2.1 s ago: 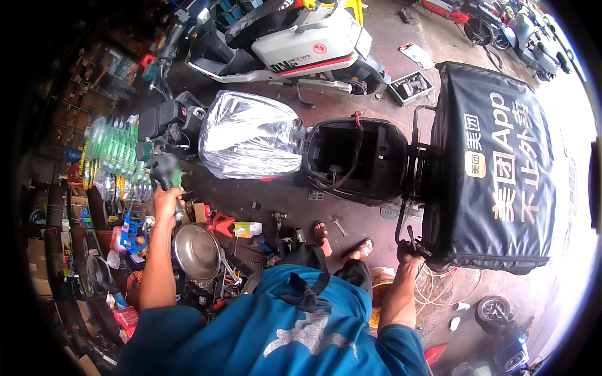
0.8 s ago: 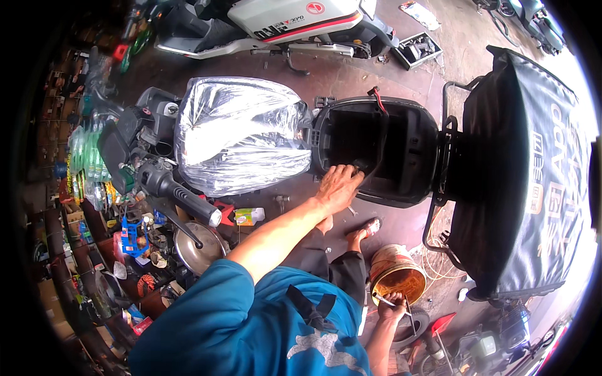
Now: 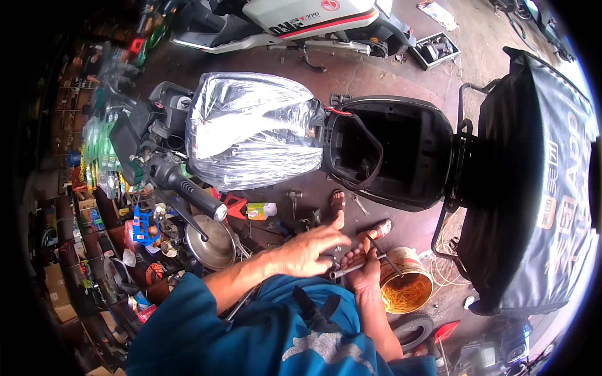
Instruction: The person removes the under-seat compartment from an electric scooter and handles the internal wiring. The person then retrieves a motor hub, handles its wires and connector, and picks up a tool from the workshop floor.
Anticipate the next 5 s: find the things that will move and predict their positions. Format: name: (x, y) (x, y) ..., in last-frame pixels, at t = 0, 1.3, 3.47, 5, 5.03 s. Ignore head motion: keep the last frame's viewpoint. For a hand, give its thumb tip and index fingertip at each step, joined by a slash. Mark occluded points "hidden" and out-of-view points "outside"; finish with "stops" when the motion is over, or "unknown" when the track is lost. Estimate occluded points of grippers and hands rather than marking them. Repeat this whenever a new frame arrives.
T-handle socket wrench: (367, 262) (497, 290) (524, 271) (456, 340) (459, 335)
left hand: (331, 261)/(348, 242) (552, 265)/(542, 251) (524, 264)/(525, 242) (461, 326)/(448, 318) (465, 321)/(452, 314)
right hand: (377, 245)/(362, 243) (371, 327)/(365, 324) (452, 332)/(448, 329) (503, 270)/(500, 270) (501, 274)/(498, 274)

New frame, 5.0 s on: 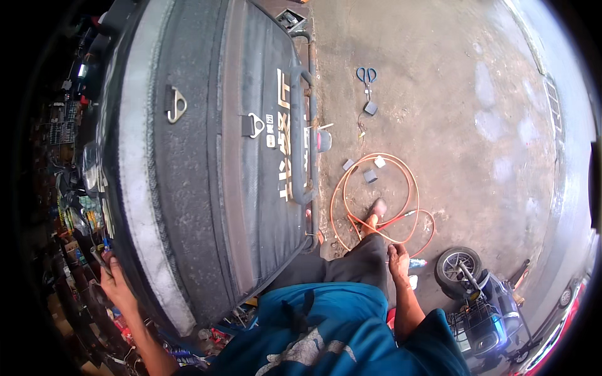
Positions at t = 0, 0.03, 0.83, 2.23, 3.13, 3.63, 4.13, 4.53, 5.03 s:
T-handle socket wrench: (102, 263) (104, 262) (130, 245) (118, 274) (136, 315) (165, 295) (277, 310) (302, 340) (398, 186)
left hand: (111, 260)/(113, 254) (113, 258)/(114, 252) (133, 250)/(128, 242) (123, 258)/(127, 257) (139, 298)/(140, 294) (162, 271)/(174, 293) (181, 313)/(203, 330) (243, 346)/(234, 359) (277, 248)/(331, 265)
right hand: (391, 246)/(392, 247) (390, 252)/(390, 253) (367, 259)/(363, 262) (442, 193)/(440, 195) (402, 218)/(403, 218) (445, 115)/(439, 117) (422, 78)/(417, 79) (378, 44)/(376, 49) (329, 2)/(332, 4)

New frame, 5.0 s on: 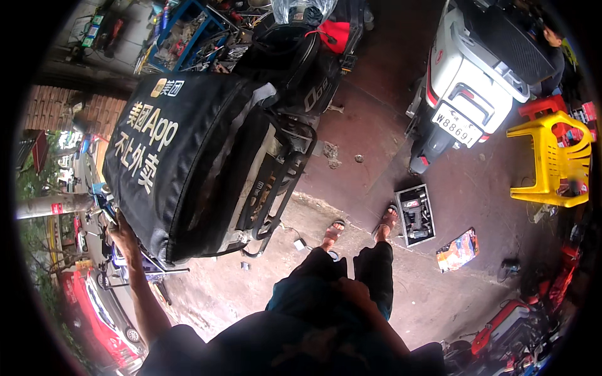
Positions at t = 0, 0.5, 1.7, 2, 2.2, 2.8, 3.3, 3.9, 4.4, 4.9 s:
T-handle socket wrench: (134, 244) (268, 316) (295, 297) (308, 275) (300, 280) (314, 202) hidden hidden hidden hidden
plastic-wrapped scooter seat: (303, 9) (303, 9) (303, 9) (303, 9) (303, 9) (303, 9) (303, 9) outside outside outside
black plastic storage compartment: (277, 55) (277, 55) (277, 55) (277, 55) (277, 55) (277, 55) (277, 55) (269, 63) (277, 69) (279, 70)
left hand: (122, 211)/(126, 216) (254, 288)/(258, 288) (298, 286)/(300, 284) (312, 272)/(314, 271) (310, 272)/(309, 272) (331, 186)/(329, 178) (301, 72)/(291, 77) (271, 82)/(251, 96) (264, 98)/(263, 108) (264, 109)/(261, 116)
right hand: (334, 287)/(340, 286) (370, 290)/(376, 287) (402, 259)/(404, 255) (448, 218)/(450, 213) (443, 199)/(445, 194) (371, 103)/(372, 103) outside outside outside outside

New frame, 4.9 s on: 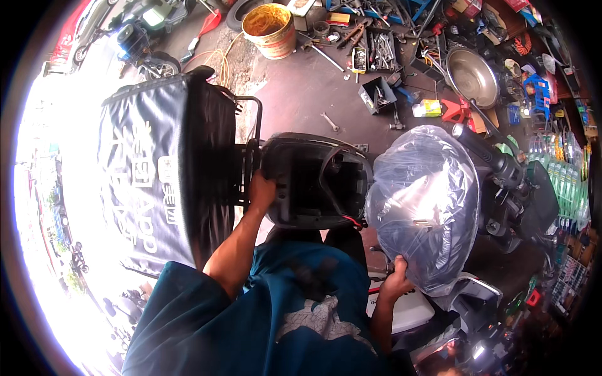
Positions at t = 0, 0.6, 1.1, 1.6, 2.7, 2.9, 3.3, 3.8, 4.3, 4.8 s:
plastic-wrapped scooter seat: (423, 207) (462, 223) (512, 246) (528, 250) (445, 185) (438, 182) (421, 221) (418, 221) (412, 219) (413, 215)
black plastic storage compartment: (315, 182) (315, 196) (330, 225) (374, 282) (405, 213) (404, 216) hidden hidden hidden hidden
black power cable with red connector: (323, 180) (323, 180) (323, 180) (323, 180) (323, 180) (323, 180) (323, 180) (323, 180) (350, 176) (344, 182)
left hand: (270, 180)/(265, 176) (264, 180)/(260, 178) (277, 215)/(284, 198) (361, 334)/(378, 318) (393, 232)/(391, 234) (407, 220)/(407, 224) (392, 250)/(393, 247) (349, 249)/(352, 240) (358, 189)/(355, 183) (357, 183)/(360, 183)
right hand: (402, 259)/(409, 253) (434, 295)/(443, 287) (491, 320)/(490, 312) (510, 316)/(514, 310) (466, 219)/(477, 213) (460, 217)/(466, 213) (459, 239)/(449, 236) (445, 229)/(453, 227) (381, 263)/(407, 240) (380, 256)/(398, 228)

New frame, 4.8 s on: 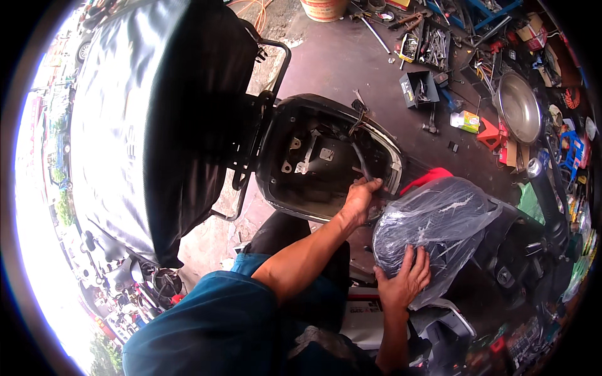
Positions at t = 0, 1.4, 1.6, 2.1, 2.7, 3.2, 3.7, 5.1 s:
plastic-wrapped scooter seat: (433, 237) (436, 250) stops
left hand: (379, 178)/(382, 180) (361, 149)/(356, 152) (356, 147)/(355, 150) (335, 158)/(335, 158) (109, 221)/(96, 205) (120, 218)/(105, 187) (110, 222)/(102, 191) (179, 133)/(178, 118)
right hand: (381, 271)/(412, 247) (440, 277)/(450, 273) (439, 277)/(449, 275) (447, 279)/(452, 277) (334, 206)/(343, 200) (350, 182)/(355, 186) (357, 184)/(362, 185) (359, 112)/(367, 109)

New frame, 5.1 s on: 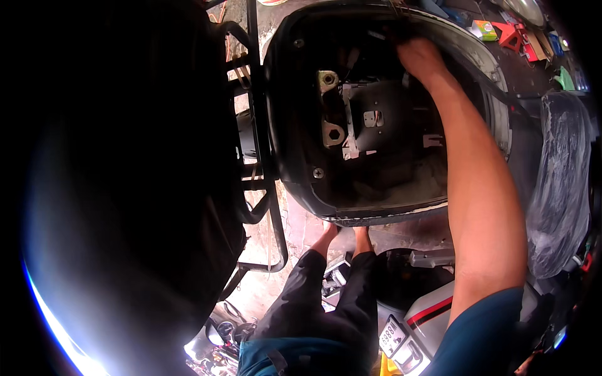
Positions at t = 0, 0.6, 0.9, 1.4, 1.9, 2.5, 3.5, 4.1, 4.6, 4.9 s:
black electric scooter with delivery box: (376, 118) (382, 109) (375, 104) (380, 90) (379, 73) (355, 62) (356, 57) (347, 57) (354, 59) (394, 73)
black power cable with red connector: (475, 75) (460, 66) (467, 71) stops
left hand: (125, 164)/(114, 142) (115, 154)/(106, 136) (102, 159)/(94, 142) (85, 261)/(74, 248) (93, 314)/(85, 309) (106, 340)/(84, 312) (105, 328)/(91, 318) (103, 320)/(95, 315) (96, 319)/(90, 315) (80, 305)/(84, 303)
right hand: (383, 30)/(388, 30) (385, 56)/(396, 50) (384, 74)/(376, 79) (377, 73)/(375, 66) (373, 86)/(374, 85) (388, 82)/(390, 82) (402, 83)/(395, 85) (403, 89)/(395, 90) (401, 91)/(392, 92) (401, 106)/(389, 108)

